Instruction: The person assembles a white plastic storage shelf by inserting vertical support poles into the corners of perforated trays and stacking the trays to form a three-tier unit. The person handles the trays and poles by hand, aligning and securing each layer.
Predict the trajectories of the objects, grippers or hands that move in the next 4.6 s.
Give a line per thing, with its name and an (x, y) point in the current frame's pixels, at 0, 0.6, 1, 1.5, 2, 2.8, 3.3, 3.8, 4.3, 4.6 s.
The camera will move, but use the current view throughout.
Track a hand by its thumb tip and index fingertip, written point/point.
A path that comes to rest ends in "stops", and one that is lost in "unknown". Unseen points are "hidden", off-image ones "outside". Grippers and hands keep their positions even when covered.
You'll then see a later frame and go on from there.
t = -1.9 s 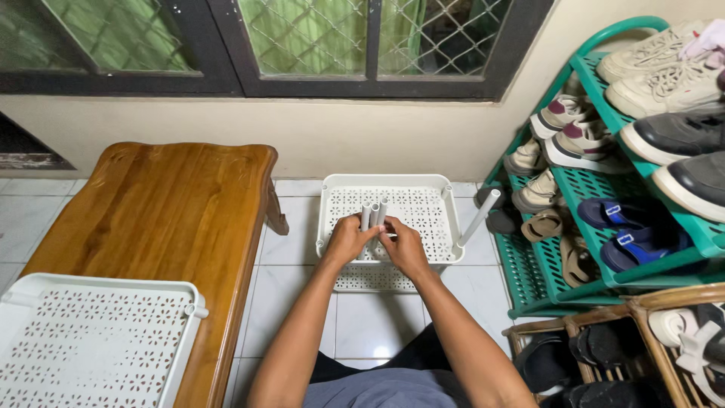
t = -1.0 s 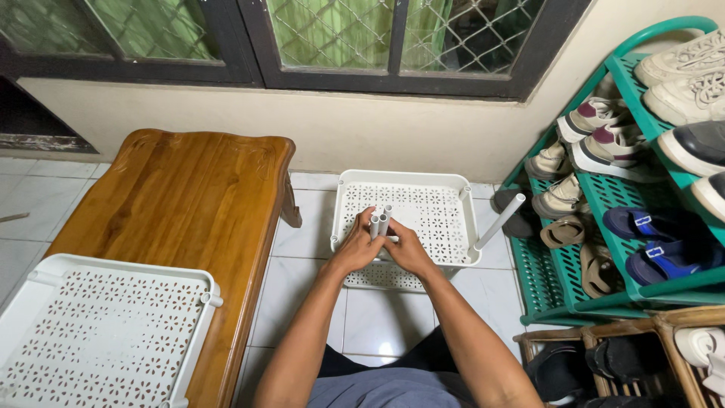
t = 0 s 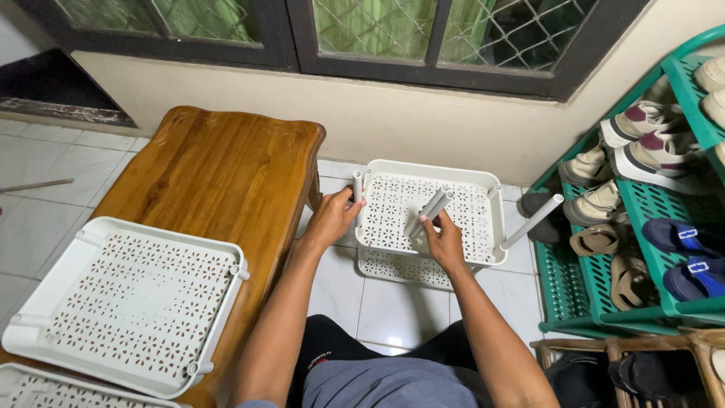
white plastic pole: (424, 212) (424, 212) (427, 211) (428, 205) (429, 205) (410, 203) (384, 149) (365, 133) (361, 130) (373, 129)
white plastic pole: (432, 215) (432, 215) (433, 215) (434, 208) (435, 207) (434, 216) (470, 219) stops
left hand: (361, 203)/(351, 205) (364, 204)/(358, 202) (364, 204)/(359, 202) (367, 203)/(363, 198) (414, 220)/(411, 198) (409, 210)/(406, 199) (385, 154)/(380, 144) (368, 141)/(361, 130) (364, 139)/(354, 131) (372, 140)/(365, 130)
right hand: (423, 219)/(427, 209) (423, 218)/(428, 210) (424, 218)/(429, 209) (425, 211)/(429, 203) (426, 214)/(428, 202) (426, 222)/(429, 212) (459, 227)/(466, 219) stops

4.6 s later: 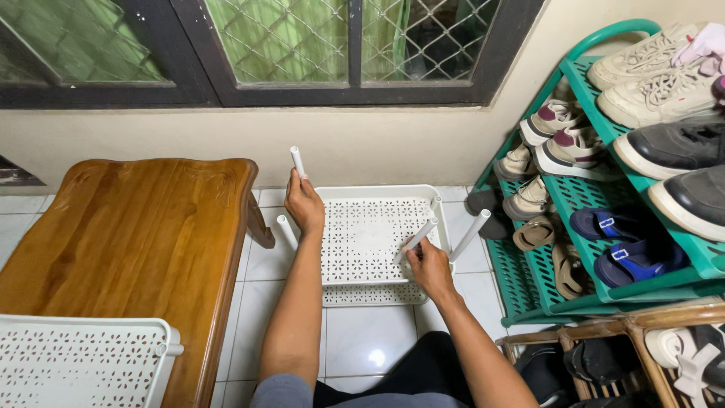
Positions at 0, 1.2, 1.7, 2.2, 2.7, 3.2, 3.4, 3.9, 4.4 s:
white plastic pole: (417, 238) (416, 236) (414, 235) (413, 234) (420, 227) (511, 150) (497, 161) (467, 176) (456, 173)
left hand: (304, 178)/(295, 168) (290, 248)/(283, 241) (307, 176)/(302, 173) (303, 173)/(300, 173) (266, 186)/(261, 178) (296, 231)/(292, 220) (297, 234)/(293, 222) (322, 265)/(302, 255) (372, 286)/(367, 268)
right hand: (405, 250)/(411, 243) (407, 248)/(412, 239) (404, 247)/(411, 240) (403, 247)/(410, 242) (413, 234)/(417, 226) (489, 162)/(496, 150) (483, 172)/(488, 162) (460, 183)/(463, 176) (452, 180)/(456, 175)

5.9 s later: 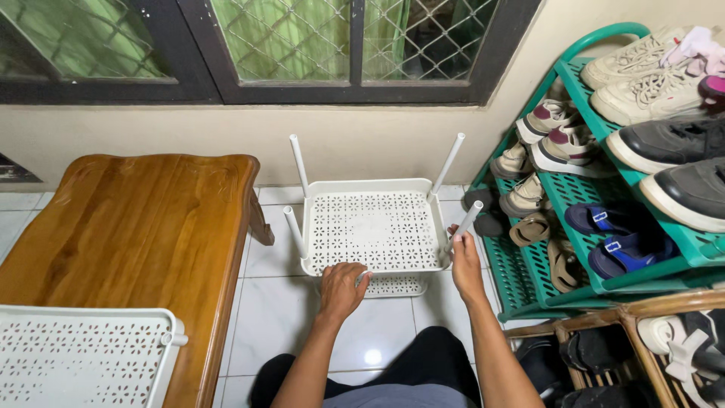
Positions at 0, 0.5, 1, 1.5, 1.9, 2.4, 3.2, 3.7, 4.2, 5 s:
white perforated tray: (79, 360) (79, 360) (79, 360) (79, 360) (79, 360) (79, 360) (38, 393) outside (44, 385) (38, 305)
white two-tier shelf base: (374, 229) (370, 230) (370, 234) (371, 235) (371, 233) (370, 234) (375, 246) stops
left hand: (369, 276)/(365, 271) (305, 249)/(288, 233) (302, 261)/(298, 258) (302, 262)/(297, 259) (301, 262)/(296, 258) (306, 270)/(292, 254) (181, 353)/(161, 338) (175, 385)/(134, 370) outside/(137, 407) (137, 377)/(135, 362)
right hand: (459, 239)/(452, 230) (456, 232)/(456, 220) (452, 240)/(452, 227) (447, 255)/(447, 246) (445, 256)/(446, 248) (446, 255)/(451, 242) (432, 278)/(451, 268) (232, 322)/(228, 283) (153, 324)/(167, 281) (176, 267)/(200, 213)

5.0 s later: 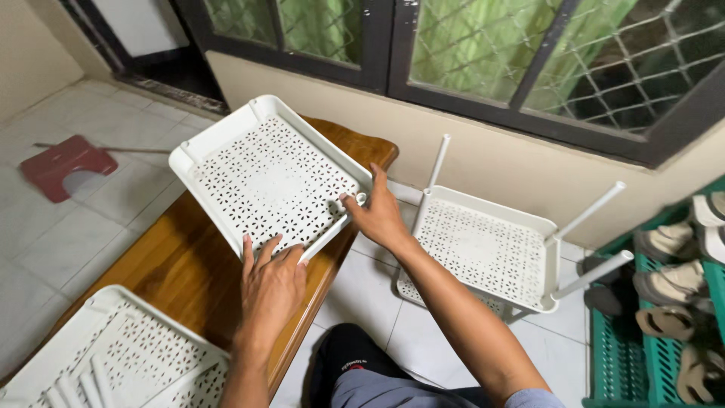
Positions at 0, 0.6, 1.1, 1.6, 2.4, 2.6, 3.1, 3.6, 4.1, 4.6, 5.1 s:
white perforated tray: (272, 181) (491, 140) (580, 181) (568, 189) (574, 170) (570, 171) (566, 175) (567, 179) (566, 182) (561, 184) (559, 185)
left hand: (303, 261)/(301, 251) (514, 237)/(505, 213) (504, 171)/(486, 140) (451, 151)/(453, 158) (451, 159)/(451, 159) (448, 162)/(446, 162) (447, 166)/(444, 166) (447, 176)/(444, 177) (434, 177)/(436, 178) (431, 178)/(444, 177) (433, 179)/(447, 179)
right hand: (348, 197)/(376, 164) (573, 172)/(603, 148) (690, 203)/(694, 177) (688, 198)/(688, 175) (687, 218)/(679, 207) (681, 219)/(673, 206) (670, 223)/(666, 206) (674, 230)/(670, 211) (690, 237)/(672, 222) (691, 258)/(654, 243) (689, 260)/(648, 246)

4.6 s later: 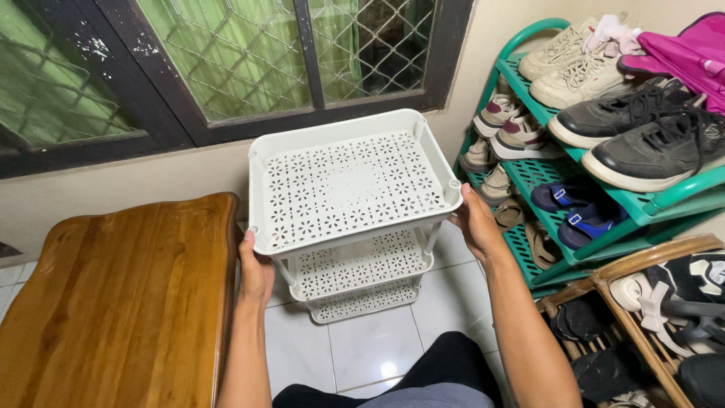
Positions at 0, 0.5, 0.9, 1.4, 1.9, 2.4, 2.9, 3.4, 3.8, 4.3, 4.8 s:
left hand: (248, 234)/(269, 219) (251, 234)/(272, 220) (313, 218)/(292, 196) (430, 215)/(457, 188) (427, 214)/(451, 188) (432, 214)/(451, 182) (434, 215)/(453, 181) (334, 150)/(327, 128) (246, 147)/(243, 145) (254, 152)/(272, 159) (255, 151)/(278, 159)
right hand: (466, 186)/(446, 184) (468, 187)/(445, 187) (450, 212)/(453, 191) (443, 211)/(456, 191) (446, 209)/(456, 192) (439, 214)/(466, 177) (441, 210)/(462, 181) stops

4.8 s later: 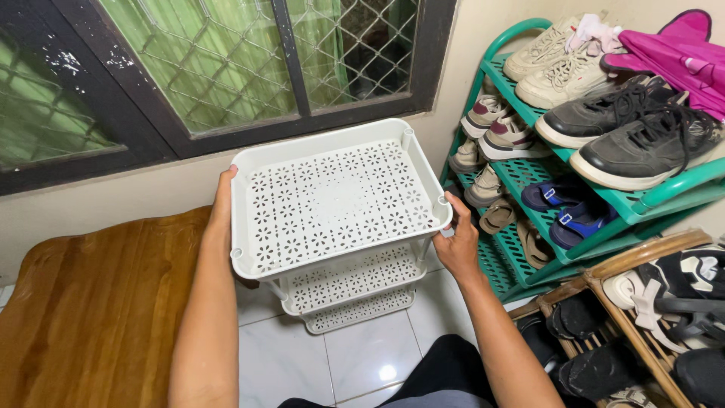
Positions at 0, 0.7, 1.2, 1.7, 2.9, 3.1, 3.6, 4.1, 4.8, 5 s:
left hand: (234, 168)/(261, 174) (243, 197)/(242, 184) (235, 173)/(248, 179) (236, 176)/(246, 182) (371, 266)/(343, 214) (372, 264)/(341, 215) (374, 263)/(341, 213) (373, 262)/(341, 215) stops
right hand: (427, 223)/(450, 193) (428, 224)/(450, 195) (429, 223)/(452, 195) (428, 225)/(452, 195) (430, 226)/(451, 196) (431, 226)/(450, 196) (431, 226)/(451, 195) (459, 210)/(469, 183) (410, 154)/(404, 145) (406, 150)/(392, 148)

